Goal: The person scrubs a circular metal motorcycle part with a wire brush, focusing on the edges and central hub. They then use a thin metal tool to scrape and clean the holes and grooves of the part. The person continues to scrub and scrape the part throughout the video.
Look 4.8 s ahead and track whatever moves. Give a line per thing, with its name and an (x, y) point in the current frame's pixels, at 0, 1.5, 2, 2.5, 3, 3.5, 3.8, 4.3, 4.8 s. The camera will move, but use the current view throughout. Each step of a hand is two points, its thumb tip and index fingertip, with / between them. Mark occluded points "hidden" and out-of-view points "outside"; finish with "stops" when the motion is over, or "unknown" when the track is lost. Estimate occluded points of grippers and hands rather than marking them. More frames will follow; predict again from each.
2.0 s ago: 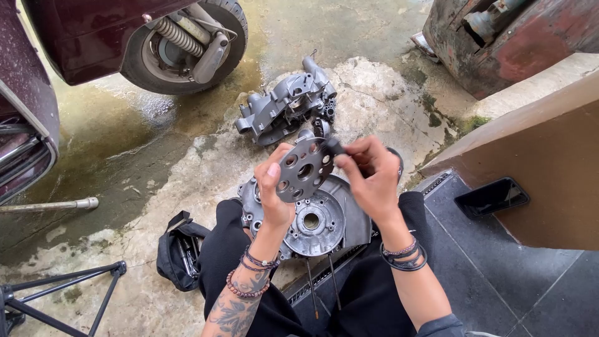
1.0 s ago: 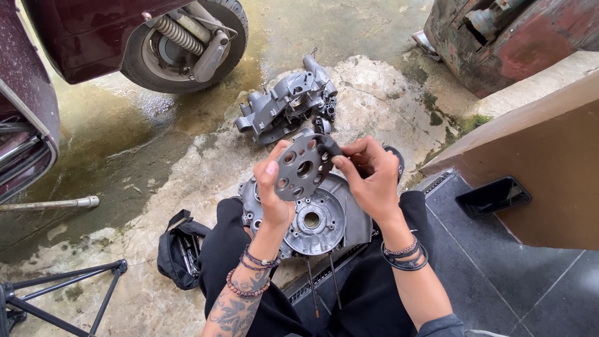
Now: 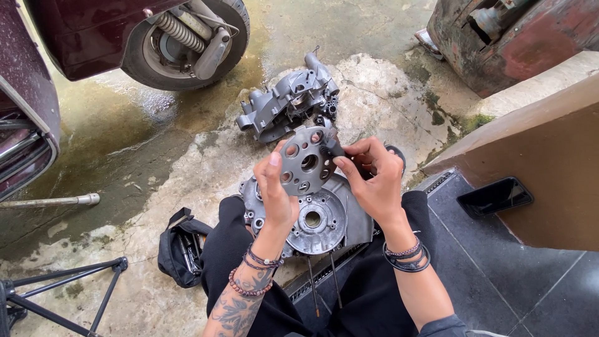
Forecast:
round perforated metal plate with hub: (308, 163) (305, 165) (312, 170) (318, 173) (325, 173) (324, 170) stops
black wire brush: (342, 153) (343, 153) (335, 159) (363, 151) (365, 151) (370, 150) (375, 148) (371, 153) (369, 153)
left hand: (278, 152)/(301, 155) (278, 152)/(297, 164) (298, 153)/(310, 165) (311, 156)/(315, 172) (316, 158)/(324, 171) (317, 166)/(326, 167) (317, 170)/(328, 167) (318, 170)/(329, 167) (310, 168)/(325, 166)
right hand: (340, 157)/(351, 153) (336, 154)/(346, 150) (333, 162)/(342, 158) (346, 154)/(353, 144) (350, 171)/(357, 144) (336, 167)/(362, 148) (341, 165)/(368, 148) (329, 177)/(359, 160) (325, 176)/(355, 160)

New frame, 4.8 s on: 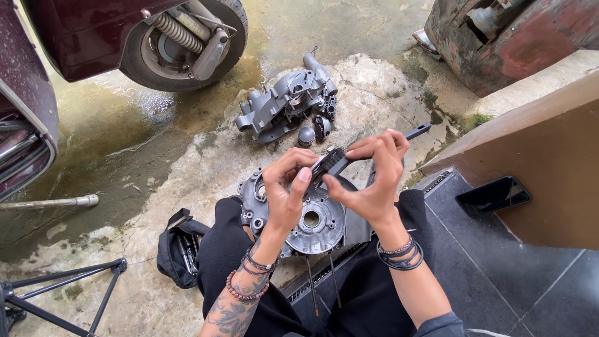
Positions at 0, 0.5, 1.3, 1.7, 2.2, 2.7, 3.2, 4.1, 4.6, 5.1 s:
round perforated metal plate with hub: (319, 168) (313, 169) (291, 163) (300, 166) (312, 170) (309, 171) (302, 174) (326, 162) (347, 149) (345, 150)
black wire brush: (365, 152) (361, 145) (335, 160) (339, 164) (346, 166) (340, 172) (352, 158) (388, 158) (407, 156) (403, 163)
left hand: (306, 167)/(321, 166) (285, 147)/(299, 146) (260, 152)/(277, 146) (240, 164)/(292, 149) (266, 171)/(320, 165) (253, 177)/(316, 166) (242, 166)/(304, 169) (296, 152)/(313, 150) (315, 161)/(321, 155) (308, 158)/(314, 154)
right hand: (321, 175)/(351, 159) (358, 139)/(361, 141) (294, 186)/(315, 166) (298, 187)/(323, 168) (306, 196)/(331, 170) (297, 207)/(320, 179) (302, 188)/(329, 165) (355, 140)/(349, 154) (390, 129)/(379, 148) (388, 135)/(377, 152)

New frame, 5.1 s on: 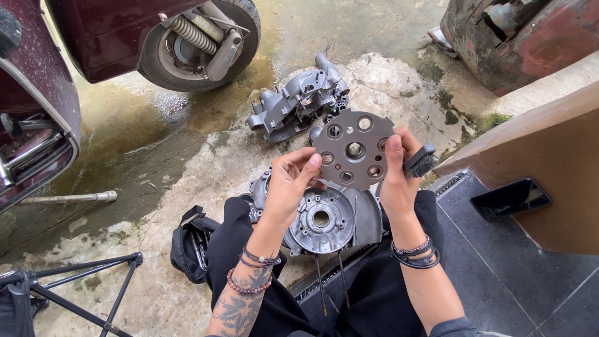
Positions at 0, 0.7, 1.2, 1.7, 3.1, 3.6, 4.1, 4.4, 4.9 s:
round perforated metal plate with hub: (355, 150) (326, 159) (338, 170) (319, 158) (316, 164) (314, 161) (313, 165) (313, 168) (309, 171)
black wire brush: (414, 164) (399, 158) (413, 151) (389, 138) (360, 148) (338, 160) (342, 152) (342, 152) (344, 158)
left hand: (317, 157)/(323, 153) (311, 150)/(309, 161) (327, 175)/(325, 161) (312, 152)/(303, 155) (304, 156)/(317, 154) (318, 159)/(319, 138) (295, 159)/(311, 141) (279, 169)/(318, 154) (275, 164)/(317, 156)
right hand: (399, 135)/(388, 153) (370, 143)/(358, 136) (372, 145)/(373, 131) (367, 153)/(383, 115) (358, 145)/(361, 143) (334, 163)/(341, 157) (342, 154)/(344, 155) (340, 154)/(345, 155) (337, 161)/(350, 155)

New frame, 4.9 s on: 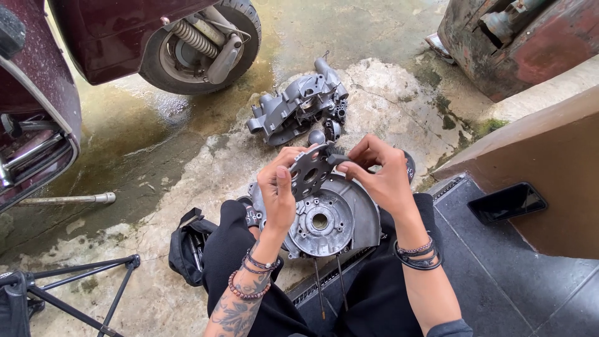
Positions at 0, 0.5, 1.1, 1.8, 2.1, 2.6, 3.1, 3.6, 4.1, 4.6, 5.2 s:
black wire brush: (344, 160) (348, 159) (360, 153) (360, 157) (364, 156) (355, 163) (365, 156) (351, 163) (351, 164) (360, 160) (354, 162)
left hand: (277, 165)/(317, 158) (270, 167)/(316, 161) (260, 163)/(306, 161) (272, 167)/(322, 165) (271, 167)/(323, 165) (269, 166)/(321, 163) (271, 170)/(323, 167) (263, 166)/(315, 161) (260, 166)/(316, 162) (269, 170)/(324, 168) (267, 166)/(318, 162)
right hand: (337, 164)/(350, 157) (343, 163)/(353, 158) (370, 143)/(353, 150) (322, 179)/(344, 156) (326, 175)/(348, 155) (313, 186)/(336, 163) (326, 175)/(349, 155) (312, 188)/(331, 167) (311, 187)/(331, 166) (320, 183)/(341, 161) (317, 185)/(336, 162)

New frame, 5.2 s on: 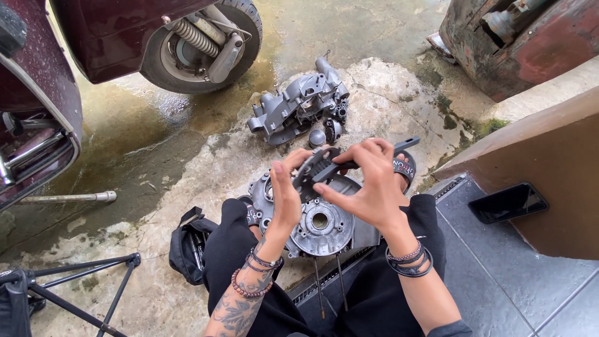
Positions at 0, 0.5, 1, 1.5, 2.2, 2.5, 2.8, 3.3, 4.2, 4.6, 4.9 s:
round perforated metal plate with hub: (313, 171) (313, 167) (322, 162) (317, 159) (317, 159) (319, 159) (320, 160) (317, 166) (313, 167) (304, 166) (312, 161)
black wire brush: (354, 162) (351, 165) (352, 161) (344, 167) (346, 166) (346, 168) (347, 165) (353, 168) (368, 157) (365, 150) (369, 166)
left hand: (266, 165)/(318, 162) (270, 162)/(324, 150) (263, 171)/(316, 127) (265, 173)/(318, 129) (263, 173)/(312, 135) (268, 176)/(318, 136) (266, 173)/(317, 136) (295, 147)/(315, 139) (287, 144)/(309, 132) (269, 141)/(291, 133) (278, 140)/(296, 128)
right hand: (316, 185)/(336, 162) (315, 189)/(333, 166) (313, 180)/(332, 164) (308, 186)/(325, 170) (312, 182)/(329, 167) (310, 188)/(327, 170) (313, 184)/(329, 167) (311, 206)/(327, 185) (326, 181)/(347, 163) (336, 177)/(346, 156) (330, 163)/(339, 166)

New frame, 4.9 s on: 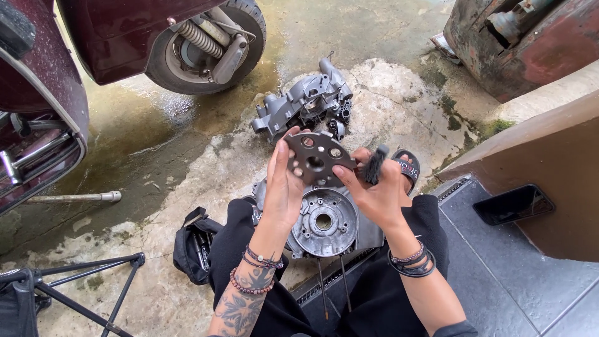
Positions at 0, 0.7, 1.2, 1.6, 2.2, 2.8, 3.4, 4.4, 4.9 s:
round perforated metal plate with hub: (316, 162) (297, 159) (301, 163) (300, 163) (300, 164) (300, 164) (297, 166) stops
black wire brush: (373, 168) (334, 178) (337, 186) (320, 191) (321, 183) (316, 194) (318, 192) (313, 195) (311, 193)
left hand: (283, 140)/(301, 128) (258, 138)/(290, 118) (262, 154)/(305, 118) (263, 153)/(304, 118) (262, 153)/(304, 118) (266, 156)/(304, 119) (262, 159)/(299, 119) (265, 159)/(300, 119) (259, 157)/(292, 117)
right hand: (334, 164)/(344, 167) (328, 180)/(324, 174) (314, 193)/(321, 188) (315, 198)/(322, 192) (316, 189)/(324, 184) (312, 202)/(319, 196) stops

